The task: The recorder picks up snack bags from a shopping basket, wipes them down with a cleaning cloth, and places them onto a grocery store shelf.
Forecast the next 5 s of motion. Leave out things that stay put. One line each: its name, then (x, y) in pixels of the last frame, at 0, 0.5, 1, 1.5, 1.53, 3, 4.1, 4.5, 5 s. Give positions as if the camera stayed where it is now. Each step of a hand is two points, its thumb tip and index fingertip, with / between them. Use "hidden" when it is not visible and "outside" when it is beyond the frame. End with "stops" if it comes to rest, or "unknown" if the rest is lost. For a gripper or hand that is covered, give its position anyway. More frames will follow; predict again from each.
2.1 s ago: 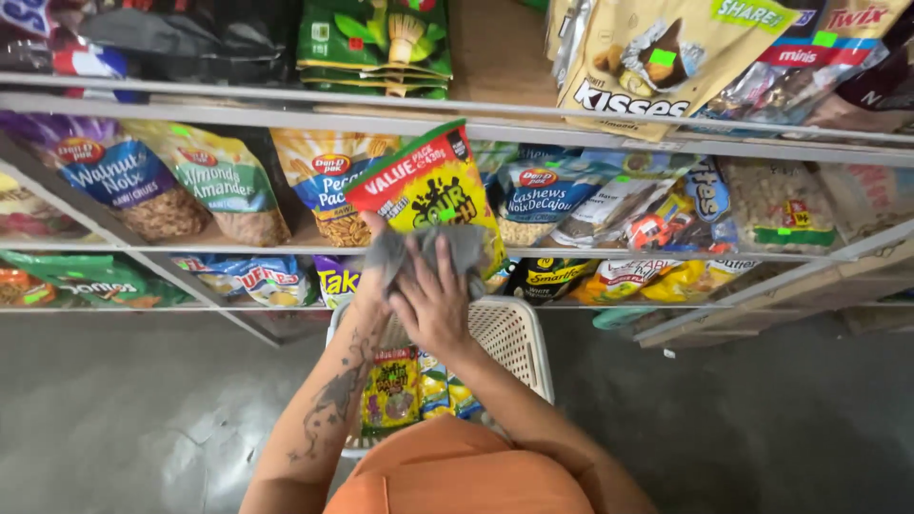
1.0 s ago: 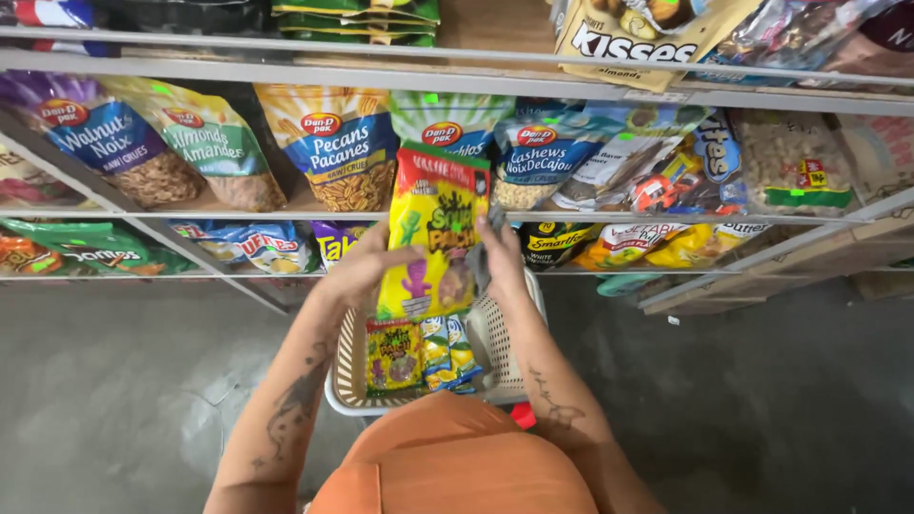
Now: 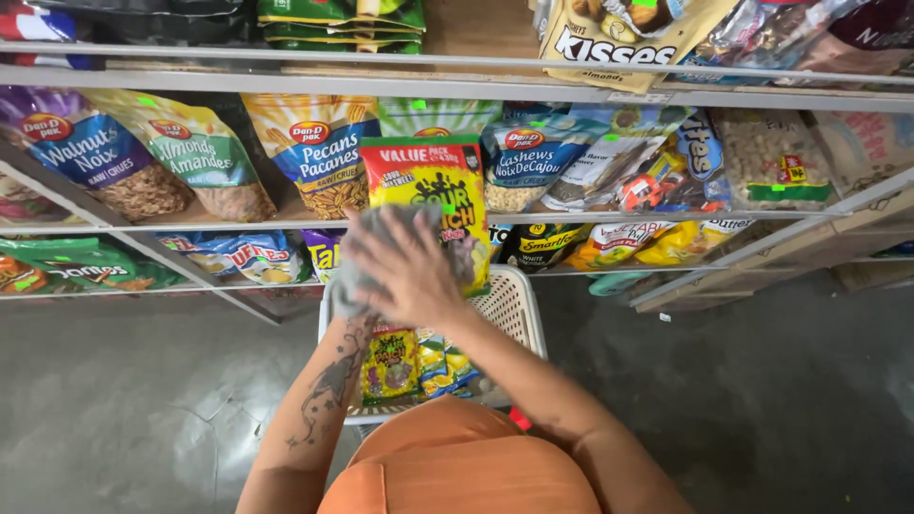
gray cleaning cloth: (380, 257) (400, 244) (491, 259) (400, 284) (401, 274) (484, 249) (424, 196) (430, 192) (459, 233)
yellow Sour Patch Kids bag: (426, 217) (411, 220) (437, 242) (418, 253) (421, 251) (449, 220) (450, 240) (452, 242) (421, 212)
left hand: (336, 260)/(351, 222) (368, 226)/(412, 215) (414, 237)/(397, 215) (403, 235)/(430, 230) (404, 235)/(430, 230) (423, 204)/(403, 171) (424, 244)/(422, 219) (421, 244)/(416, 210) (398, 221)/(393, 193)
right hand: (357, 283)/(348, 233) (402, 267)/(412, 219) (470, 246)/(466, 238) (409, 299)/(400, 256) (406, 294)/(396, 247) (442, 264)/(442, 251) (418, 237)/(428, 193) (422, 228)/(437, 189) (456, 244)/(462, 220)

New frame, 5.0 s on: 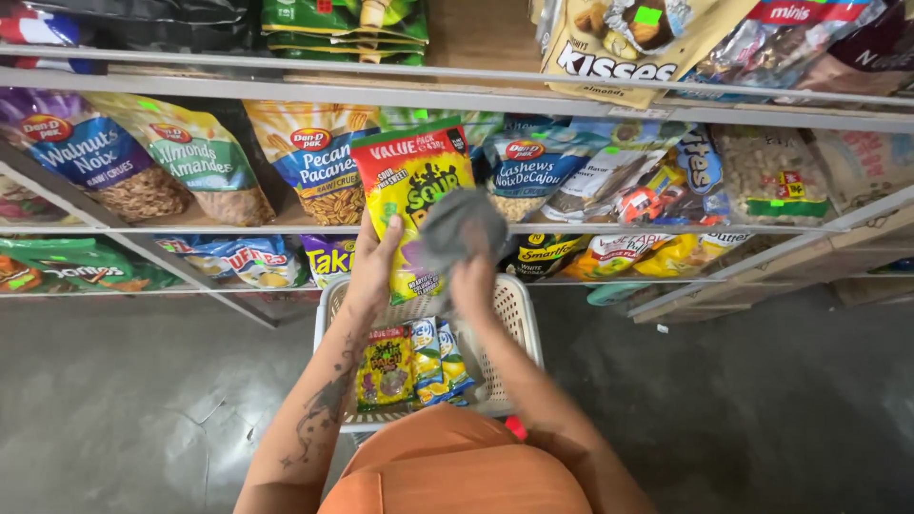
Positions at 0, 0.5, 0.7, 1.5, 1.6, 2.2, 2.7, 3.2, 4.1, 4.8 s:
gray cleaning cloth: (457, 233) (482, 311) (485, 344) outside outside outside outside outside (447, 367) (440, 359)
yellow Sour Patch Kids bag: (418, 211) (427, 298) (430, 331) outside outside outside outside outside hidden hidden
yellow Sour Patch Kids bag: (386, 368) (386, 368) (386, 368) (386, 368) (386, 368) (386, 368) (386, 368) (386, 368) (401, 324) (403, 333)
left hand: (396, 219)/(391, 192) (412, 289)/(411, 283) (415, 320)/(415, 318) outside outside outside outside outside (407, 337)/(403, 344) (400, 336)/(415, 340)
right hand: (454, 243)/(460, 220) (475, 292)/(468, 293) (465, 327)/(459, 320) outside outside outside outside outside (442, 356)/(447, 347) (429, 347)/(429, 332)

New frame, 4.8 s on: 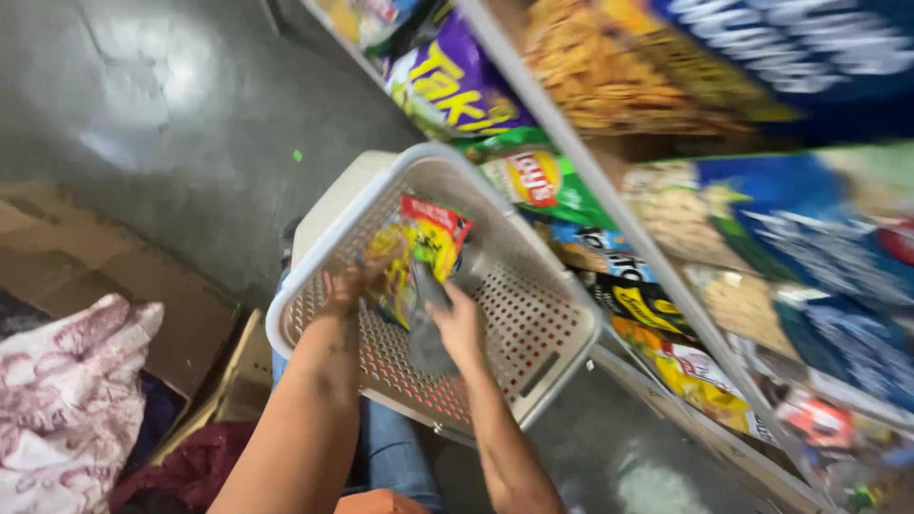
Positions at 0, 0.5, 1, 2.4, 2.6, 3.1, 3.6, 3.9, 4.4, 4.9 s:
gray cleaning cloth: (431, 321) (563, 405) (776, 443) (690, 387) outside (624, 412) (496, 406) (545, 413) (756, 372) (871, 324)
yellow Sour Patch Kids bag: (418, 257) (509, 394) (772, 507) (792, 465) (803, 511) (723, 394) (511, 360) (610, 405) (645, 427) (612, 333)
left hand: (412, 258)/(421, 268) (412, 263)/(516, 294) (655, 262)/(741, 287) (649, 217)/(743, 271) (653, 233)/(760, 284) (603, 197)/(683, 239) (503, 301)/(500, 281) (563, 356)/(554, 272) (653, 450)/(641, 364) (491, 359)/(500, 314)
right hand: (433, 300)/(444, 281) (595, 396)/(610, 349) (770, 363)/(889, 335) (801, 388)/(789, 376) outside (659, 380)/(653, 328) (528, 373)/(506, 343) (570, 360)/(563, 333) (680, 408)/(720, 382) (752, 363)/(792, 333)

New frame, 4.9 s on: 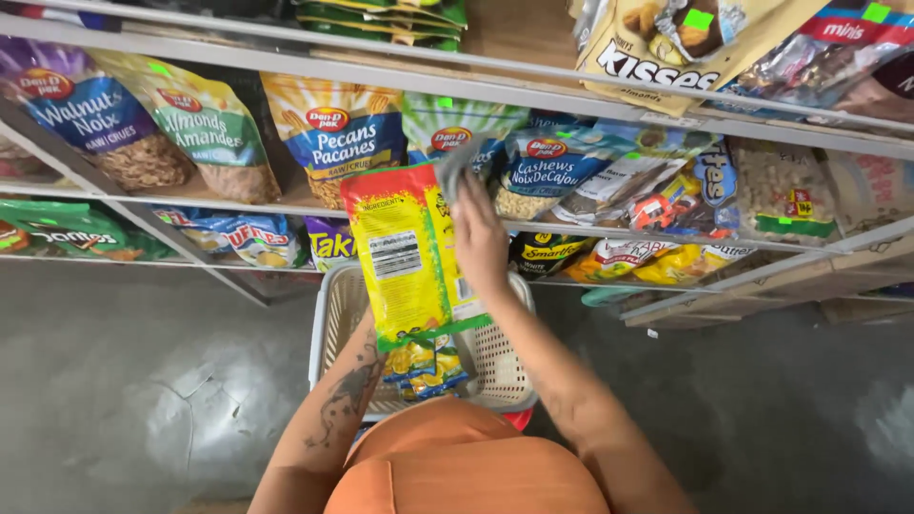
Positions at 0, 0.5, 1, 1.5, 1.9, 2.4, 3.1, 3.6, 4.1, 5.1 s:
gray cleaning cloth: (460, 174) (470, 185) (451, 218) (480, 359) (456, 391) (485, 384) outside outside outside (463, 355)
yellow Sour Patch Kids bag: (411, 253) (411, 250) (412, 235) (440, 305) (430, 314) (453, 293) outside outside outside hidden
blue and white lemon candy bag: (414, 360) (414, 360) (414, 360) (414, 360) (414, 360) hidden hidden hidden hidden (427, 324)
left hand: (410, 315)/(412, 298) (408, 248)/(427, 245) (401, 238)/(424, 241) (415, 305)/(418, 311) (423, 334)/(408, 316) (426, 309)/(411, 270) outside outside outside (407, 341)/(393, 338)
right hand: (450, 217)/(448, 198) (447, 229)/(446, 210) (453, 261)/(448, 252) (475, 329)/(469, 292) (457, 347)/(444, 345) (481, 353)/(479, 298) outside outside outside (452, 339)/(455, 333)

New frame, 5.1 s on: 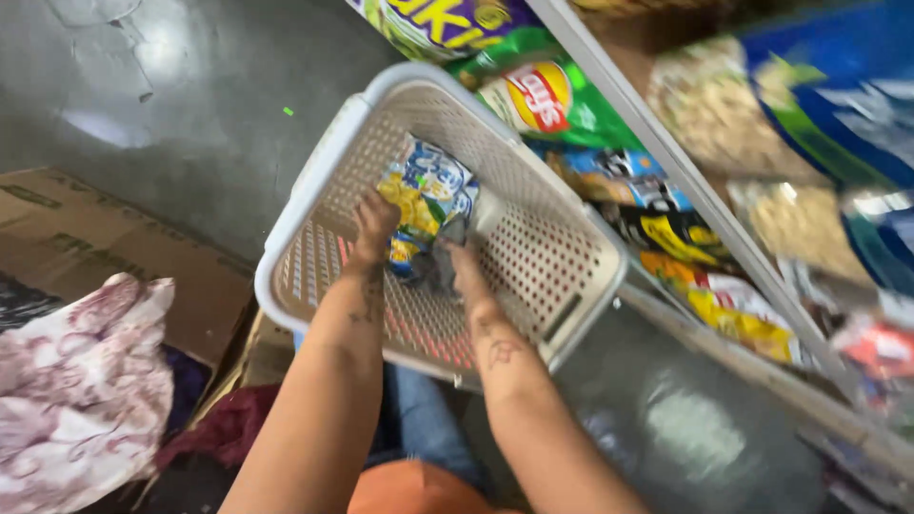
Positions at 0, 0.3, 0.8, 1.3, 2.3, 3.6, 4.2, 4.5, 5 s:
gray cleaning cloth: (440, 260) (438, 238) (503, 287) (861, 338) hidden hidden hidden hidden hidden
blue and white lemon candy bag: (421, 200) (433, 181) (474, 217) hidden hidden hidden hidden hidden hidden
left hand: (383, 195)/(367, 180) (408, 191)/(376, 180) (436, 186)/(430, 205) outside/(628, 56) unknown
right hand: (439, 236)/(447, 227) (438, 211)/(450, 203) (511, 259)/(510, 239) outside unknown

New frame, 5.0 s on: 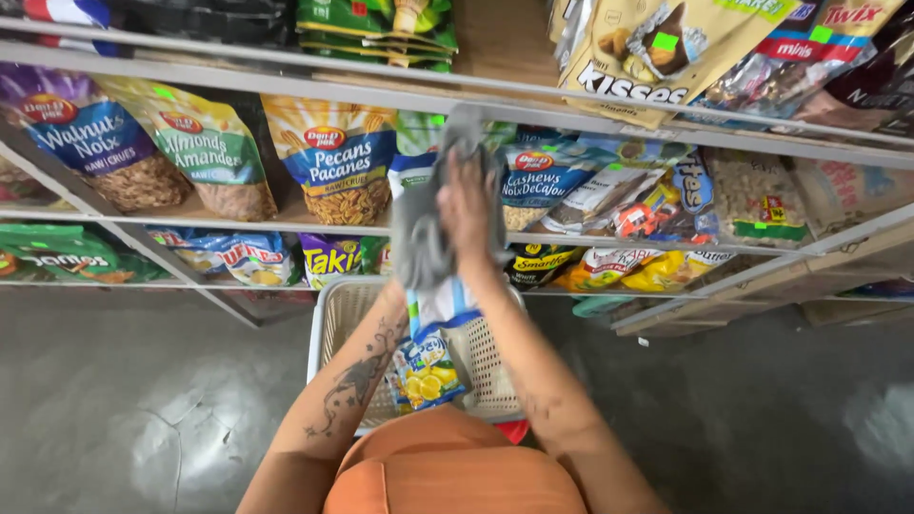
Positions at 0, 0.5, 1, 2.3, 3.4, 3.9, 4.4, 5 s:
gray cleaning cloth: (443, 207) (434, 254) (439, 241) (483, 198) (492, 190) (489, 175) (480, 202) (500, 249)
blue and white lemon candy bag: (436, 243) (449, 223) (451, 235) (445, 219) (456, 241) (438, 219) (437, 217) (446, 224)
left hand: (414, 213)/(438, 200) (425, 239)/(438, 214) (435, 223)/(445, 186) (399, 214)/(443, 195) (419, 216)/(462, 212) (381, 196)/(444, 180) (389, 196)/(439, 183) (391, 204)/(405, 188)
right hand: (448, 199)/(449, 165) (425, 275)/(415, 230) (430, 246)/(456, 201) (440, 220)/(461, 182) (442, 198)/(454, 160) (448, 215)/(472, 176) (446, 231)/(472, 195) (484, 238)/(483, 223)

